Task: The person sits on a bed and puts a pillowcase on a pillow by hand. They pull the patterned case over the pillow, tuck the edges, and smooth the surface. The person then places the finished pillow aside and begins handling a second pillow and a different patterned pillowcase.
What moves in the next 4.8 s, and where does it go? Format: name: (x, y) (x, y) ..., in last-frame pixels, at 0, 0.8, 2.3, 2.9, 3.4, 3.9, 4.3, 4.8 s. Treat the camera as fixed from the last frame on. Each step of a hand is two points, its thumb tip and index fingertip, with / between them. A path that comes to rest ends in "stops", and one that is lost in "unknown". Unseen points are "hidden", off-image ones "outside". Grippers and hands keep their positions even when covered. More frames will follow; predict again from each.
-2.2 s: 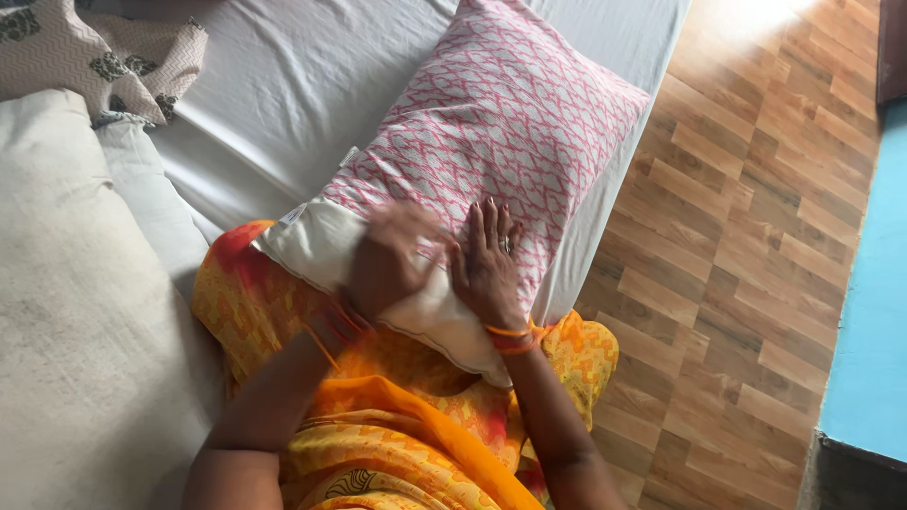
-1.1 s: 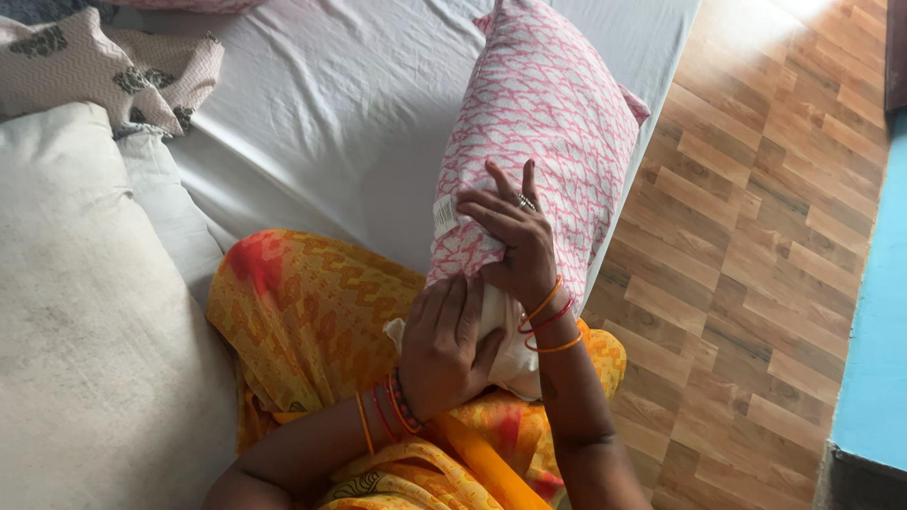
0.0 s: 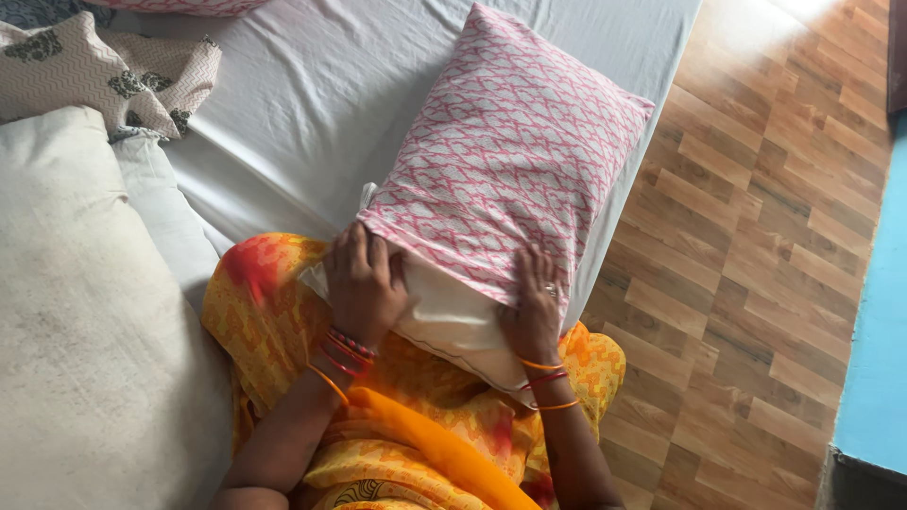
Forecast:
pink patterned pillowcase: (510, 159) (512, 158) (503, 164) (514, 147) (531, 152) (547, 143) (503, 143) (516, 139)
white pillow: (446, 315) (399, 270) (416, 300) (461, 300) (465, 328) (439, 289) (423, 266) (473, 252)
left hand: (399, 255)/(375, 232) (500, 316)/(512, 279) (385, 253)/(352, 244) (477, 343)/(474, 294) (465, 351)/(462, 297) (504, 264)/(501, 230) (399, 198)/(385, 182) (437, 214)/(397, 173)
right hand: (511, 303)/(523, 250) (565, 281)/(571, 277) (458, 280)/(496, 232) (435, 245)/(419, 211) (452, 255)/(440, 240) (488, 254)/(477, 237) (445, 278)/(498, 221) (544, 238)/(544, 210)

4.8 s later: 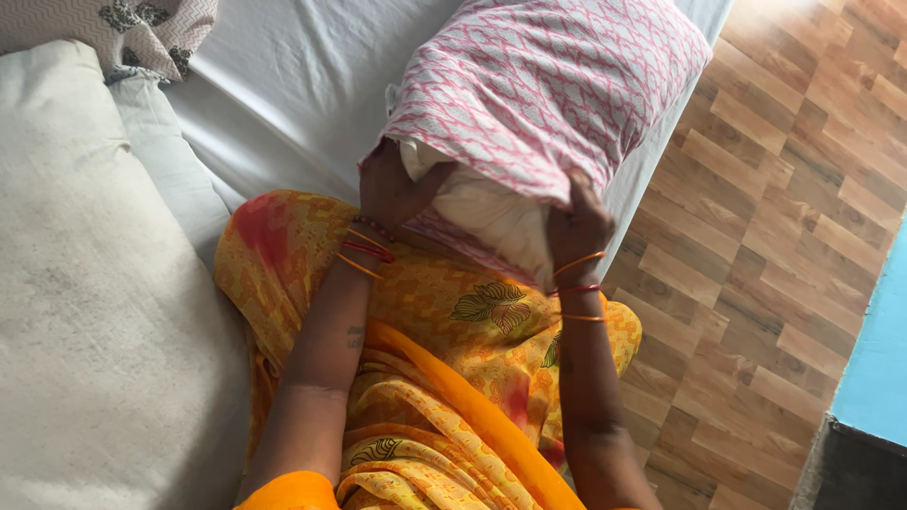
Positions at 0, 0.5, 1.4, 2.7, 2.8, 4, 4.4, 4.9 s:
pink patterned pillowcase: (546, 88) (557, 89) (546, 102) (559, 139) (556, 139) (520, 135) (504, 136) (513, 129)
white pillow: (489, 213) (507, 203) (478, 225) (488, 274) (489, 275) (453, 264) (424, 240) (526, 282)
left hand: (452, 169)/(411, 120) (455, 196)/(439, 170) (437, 268)/(441, 262) (397, 286)/(397, 283) (392, 282)/(393, 278) (375, 214)/(372, 221) (500, 307)/(501, 284) (527, 267)/(552, 248)
right hand: (565, 201)/(568, 170) (592, 179)/(601, 153) (543, 219)/(550, 196) (466, 298)/(466, 295) (470, 297)/(465, 280) (435, 312)/(443, 308) (446, 324)/(448, 309) (469, 318)/(471, 307)

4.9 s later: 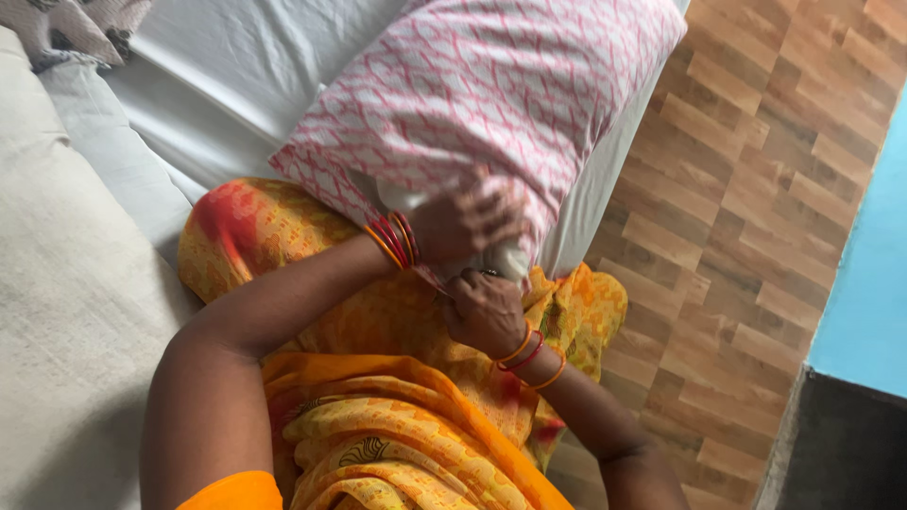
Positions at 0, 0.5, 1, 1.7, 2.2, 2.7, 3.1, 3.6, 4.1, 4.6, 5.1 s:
pink patterned pillowcase: (482, 102) (479, 109) (479, 119) (480, 125) (520, 127) (531, 134) (499, 159) (494, 154) (489, 149) (465, 138) (445, 142)
white pillow: (503, 259) (487, 264) (421, 222) (429, 236) (470, 268) (440, 275) (421, 280) (398, 286) (427, 307) (397, 241) (372, 239)
left hand: (503, 244)/(528, 224) (494, 231)/(515, 199) (489, 294)/(507, 288) (376, 257)/(379, 245) (395, 293)/(388, 286) (409, 309)/(398, 306) (386, 308)/(383, 306) (362, 266)/(367, 248) (405, 303)/(417, 274) (304, 168)/(307, 154) (412, 303)/(424, 280)
right hand: (448, 299)/(449, 288) (501, 300)/(501, 295) (497, 306)/(495, 300) (507, 278)/(526, 288) (573, 272)/(595, 267) (451, 243)/(450, 200) (434, 340)/(426, 319) (416, 296)/(428, 233) (434, 283)/(457, 215) (443, 273)/(469, 215) (444, 274)/(447, 240)

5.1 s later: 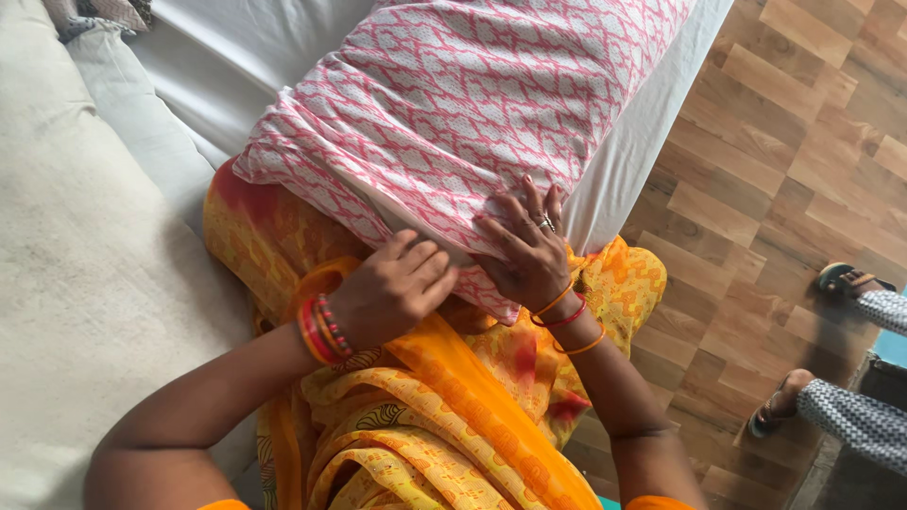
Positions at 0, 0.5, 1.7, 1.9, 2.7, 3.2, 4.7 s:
pink patterned pillowcase: (475, 111) (461, 111) (485, 109) (483, 117) (499, 119) (487, 110) (560, 125)
white pillow: (397, 217) (372, 205) (431, 268) (424, 275) (387, 264) (367, 255) (393, 321)
left hand: (437, 285)/(450, 261) (450, 256)/(458, 240) (352, 229)/(354, 204) (343, 248)/(346, 216) (307, 213)/(330, 191) (314, 208)/(307, 209) (353, 116)/(344, 59)
right hand: (472, 253)/(476, 218) (473, 290)/(486, 258) (486, 276)/(491, 263) (510, 283)/(504, 282) (404, 289)/(410, 213) (419, 281)/(407, 248) (646, 220)/(668, 189)

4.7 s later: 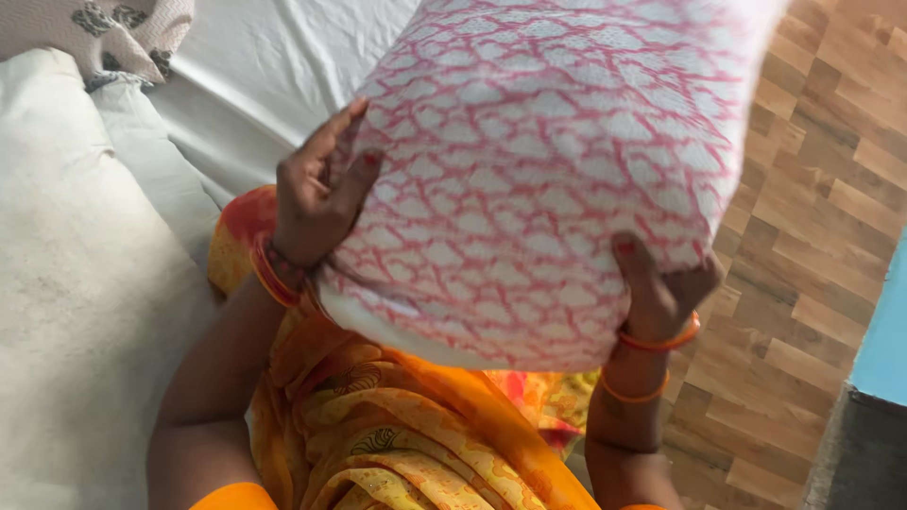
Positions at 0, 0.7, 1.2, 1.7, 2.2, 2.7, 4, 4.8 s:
pink patterned pillowcase: (546, 163) (504, 169) (500, 171) (496, 173) (500, 178) (494, 164) (491, 159) (489, 155)
white pillow: (397, 340) (434, 341) (431, 340) (430, 337) (432, 341) (429, 331) (442, 316) (450, 315)
left hand: (364, 156)/(357, 108) (401, 132)/(381, 142) (392, 148)/(382, 160) (391, 144)/(377, 161) (400, 145)/(388, 165) (390, 135)/(376, 99) (423, 309)/(414, 305) (419, 320)/(434, 308)
right hand: (626, 245)/(643, 217) (617, 215)/(611, 225) (587, 249)/(594, 273) (594, 228)/(585, 238) (593, 263)/(575, 270) (577, 254)/(571, 255) (462, 331)/(453, 300) (453, 335)/(464, 323)

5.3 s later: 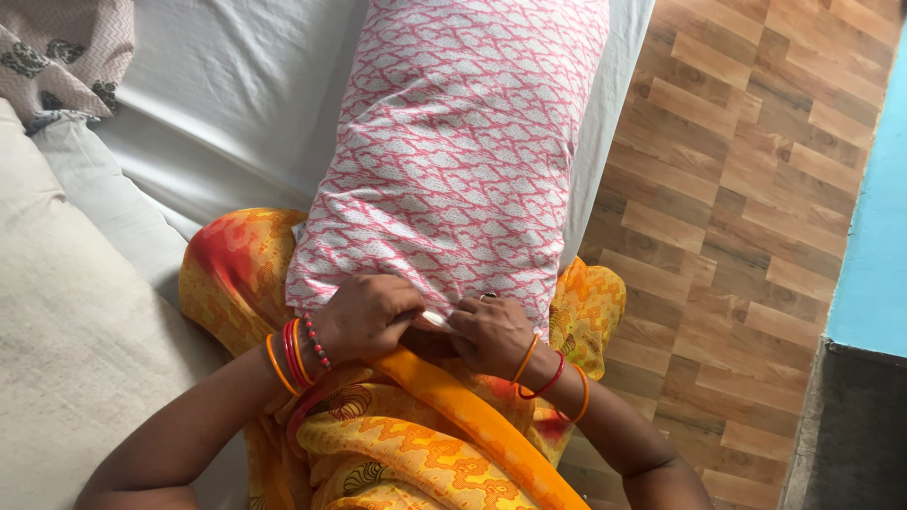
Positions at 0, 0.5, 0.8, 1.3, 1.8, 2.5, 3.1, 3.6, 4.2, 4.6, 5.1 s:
pink patterned pillowcase: (456, 153) (457, 154) (460, 152) (460, 155) (462, 153) (480, 109) outside outside outside hidden hidden
white pillow: (432, 319) (446, 318) (454, 318) (474, 316) (453, 308) hidden hidden hidden hidden hidden hidden
cream pillowcase with dark floral motifs: (64, 50) (64, 50) (64, 50) (64, 50) (64, 50) (64, 50) (64, 50) outside (334, 109) (432, 140) (455, 165)
left hand: (413, 317)/(421, 308) (430, 347)/(444, 318) (432, 318)/(440, 308) (436, 326)/(458, 290) (426, 276)/(440, 225) (417, 246)/(403, 223) outside (119, 52)/(27, 46) (529, 261)/(518, 190) (488, 219)/(489, 192) (425, 129)/(404, 89)
right hand: (452, 336)/(459, 331) (457, 330)/(463, 321) (464, 336)/(472, 323) (497, 320)/(513, 312) (544, 244)/(536, 237) (382, 312)/(427, 306) (353, 258)/(339, 204) (394, 261)/(384, 221) (473, 207)/(510, 167) (517, 241)/(538, 218) (579, 236)/(578, 218)

